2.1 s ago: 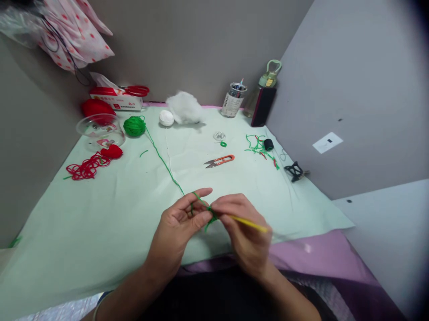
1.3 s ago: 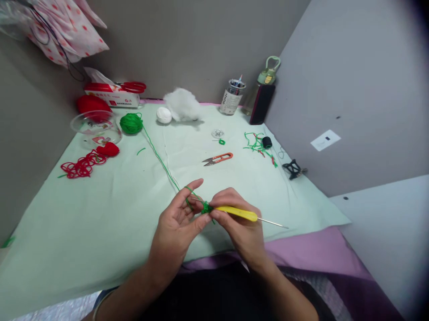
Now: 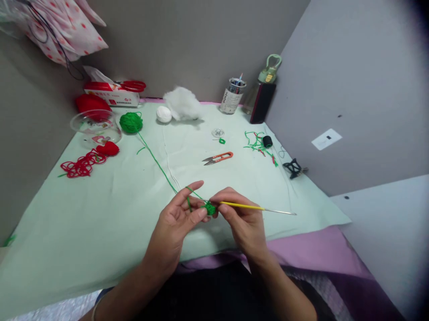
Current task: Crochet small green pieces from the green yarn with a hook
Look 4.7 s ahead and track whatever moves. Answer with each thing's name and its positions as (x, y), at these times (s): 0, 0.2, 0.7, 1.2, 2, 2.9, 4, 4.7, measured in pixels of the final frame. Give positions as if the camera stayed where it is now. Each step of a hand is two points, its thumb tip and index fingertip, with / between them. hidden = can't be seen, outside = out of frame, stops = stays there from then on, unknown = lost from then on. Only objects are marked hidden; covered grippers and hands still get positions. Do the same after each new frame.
yellow-handled crochet hook: (243, 206) (237, 236) (252, 196) (261, 228) (242, 259) (250, 206) (246, 196) (255, 201)
small green crochet piece: (210, 209) (208, 210) (211, 210) (207, 208) (201, 206) (206, 208) stops
right hand: (218, 204)/(210, 200) (215, 209)/(205, 200) (232, 197)/(221, 198) (226, 218)/(212, 215) (210, 224)/(196, 217) (225, 205)/(216, 203) (230, 198)/(219, 201) (231, 202)/(219, 205)

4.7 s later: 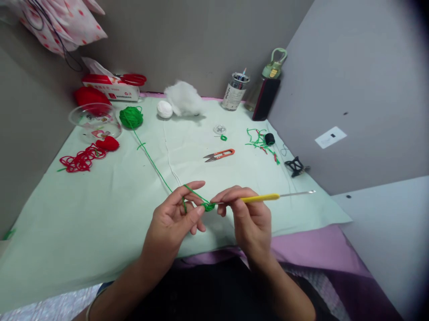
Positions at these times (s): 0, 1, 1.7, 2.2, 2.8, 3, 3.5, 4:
yellow-handled crochet hook: (259, 198) (262, 212) (258, 210) (254, 202) (254, 233) (258, 217) (260, 194) (241, 254)
small green crochet piece: (208, 206) (208, 207) (208, 206) (208, 205) (209, 204) (212, 205) (211, 210) (209, 217)
left hand: (206, 203)/(205, 186) (205, 201)/(205, 188) (210, 202)/(205, 179) (208, 201)/(207, 185) (210, 202)/(206, 183) (212, 206)/(202, 176) (209, 204)/(202, 176) (213, 205)/(210, 184)
right hand: (234, 199)/(221, 202) (231, 207)/(220, 207) (230, 203)/(219, 203) (227, 199)/(218, 199) (220, 210)/(211, 204) (227, 206)/(218, 203) (238, 197)/(224, 201) (213, 220)/(203, 213)

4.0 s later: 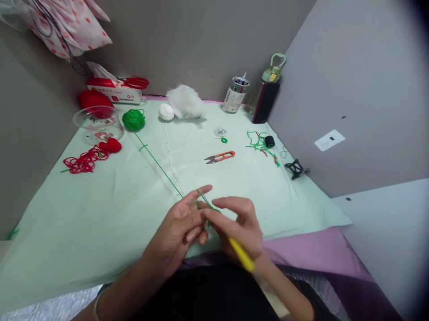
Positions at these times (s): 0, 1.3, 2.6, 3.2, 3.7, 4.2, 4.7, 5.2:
yellow-handled crochet hook: (241, 254) (262, 214) (263, 200) (248, 192) (255, 198) (257, 223) (243, 263) (237, 255)
small green crochet piece: (210, 218) (205, 205) (202, 208) (211, 206) (208, 203) (205, 203) (205, 203) (208, 212)
left hand: (215, 206)/(211, 185) (212, 200)/(213, 190) (209, 197)/(209, 183) (214, 207)/(209, 182) (206, 200)/(204, 185) (205, 201)/(202, 186) (205, 201)/(200, 180) (213, 203)/(210, 184)
right hand: (214, 220)/(205, 213) (230, 205)/(221, 200) (233, 197)/(223, 196) (228, 193)/(221, 193) (232, 197)/(221, 199) (224, 211)/(214, 210) (215, 221)/(203, 216) (211, 219)/(202, 211)

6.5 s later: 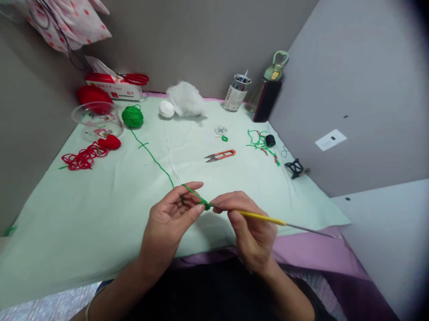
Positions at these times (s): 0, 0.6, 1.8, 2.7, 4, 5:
yellow-handled crochet hook: (261, 218) (239, 257) (252, 189) (245, 187) (234, 229) (258, 190)
left hand: (206, 202)/(202, 186) (208, 202)/(205, 187) (219, 212)/(216, 181) (211, 209)/(217, 184) (213, 196)/(203, 170) (214, 198)/(208, 175)
right hand: (229, 211)/(216, 210) (213, 218)/(200, 216) (238, 190)/(228, 195) (240, 186)/(232, 193) (216, 203)/(208, 197) (232, 192)/(224, 192)

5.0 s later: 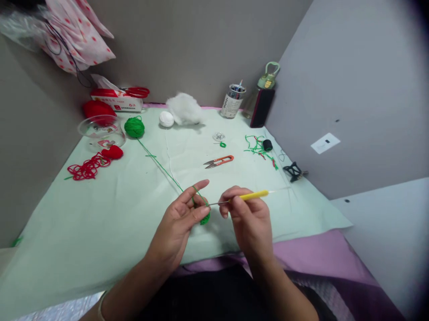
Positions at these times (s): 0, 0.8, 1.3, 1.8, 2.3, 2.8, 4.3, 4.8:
yellow-handled crochet hook: (253, 195) (232, 243) (251, 220) (243, 213) (235, 230) (246, 208) (262, 203) (259, 205)
small green crochet piece: (205, 217) (203, 220) (203, 220) (200, 221) (204, 220) (202, 226) (204, 203) (204, 209)
right hand: (229, 198)/(221, 198) (215, 214)/(204, 207) (223, 209)/(213, 204) (214, 208)/(206, 203) (216, 208)/(205, 204) (217, 204)/(209, 202) (236, 200)/(227, 199) (235, 204)/(225, 203)

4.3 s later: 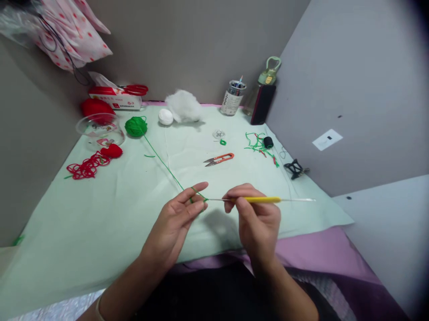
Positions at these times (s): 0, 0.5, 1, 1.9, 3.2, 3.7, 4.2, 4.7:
yellow-handled crochet hook: (261, 200) (258, 202) (245, 225) (245, 202) (244, 213) (251, 195) (251, 189) (264, 184)
small green crochet piece: (203, 201) (203, 207) (202, 221) (207, 211) (195, 211) (195, 222) (222, 204) (239, 200)
left hand: (207, 199)/(206, 183) (206, 205)/(204, 186) (208, 202)/(210, 188) (217, 211)/(212, 188) (210, 204)/(198, 176) (206, 202)/(207, 185) (225, 220)/(212, 180) (229, 220)/(220, 185)
right hand: (234, 197)/(225, 196) (233, 201)/(224, 201) (217, 211)/(208, 204) (222, 201)/(214, 200) (217, 207)/(208, 203) (233, 194)/(224, 195) (232, 185)/(228, 184) (248, 176)/(241, 176)

